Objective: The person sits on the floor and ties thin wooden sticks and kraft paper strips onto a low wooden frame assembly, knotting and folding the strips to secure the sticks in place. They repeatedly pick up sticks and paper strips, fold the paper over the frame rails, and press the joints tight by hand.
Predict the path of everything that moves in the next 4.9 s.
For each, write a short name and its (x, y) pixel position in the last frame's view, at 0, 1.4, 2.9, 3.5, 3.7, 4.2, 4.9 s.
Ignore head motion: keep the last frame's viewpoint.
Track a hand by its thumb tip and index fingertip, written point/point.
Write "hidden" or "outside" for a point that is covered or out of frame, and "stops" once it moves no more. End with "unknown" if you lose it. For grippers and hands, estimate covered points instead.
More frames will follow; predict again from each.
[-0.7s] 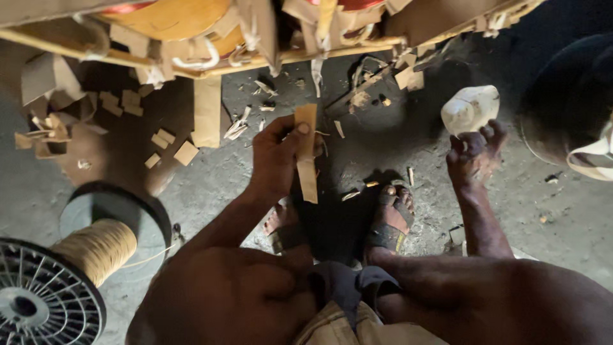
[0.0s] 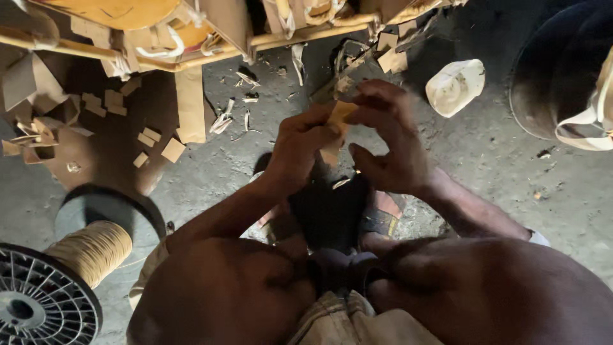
kraft paper strip: (336, 130) (342, 96) outside outside outside outside (249, 9)
left hand: (332, 132)/(345, 115) (339, 107)/(352, 81) outside outside outside outside outside
right hand: (363, 145)/(354, 119) (368, 57)/(335, 39) outside outside outside (383, 12)/(400, 14) (315, 24)/outside

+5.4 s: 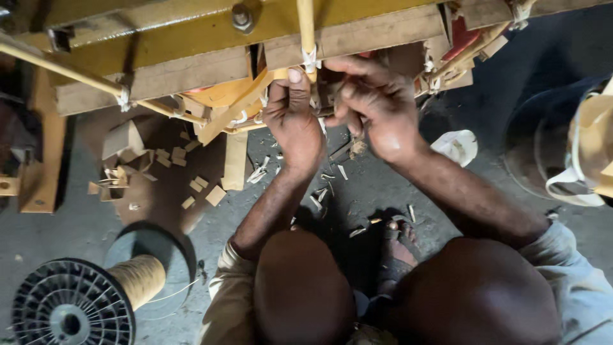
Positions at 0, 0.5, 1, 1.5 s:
kraft paper strip: (244, 102) (228, 97) (248, 108) hidden
left hand: (294, 73)/(309, 80) (277, 91)/(292, 94) (305, 111)/(273, 68) (320, 64)/(279, 48)
right hand: (339, 91)/(325, 60) (299, 76)/(304, 70) (299, 89)/(311, 60) (356, 78)/(346, 58)

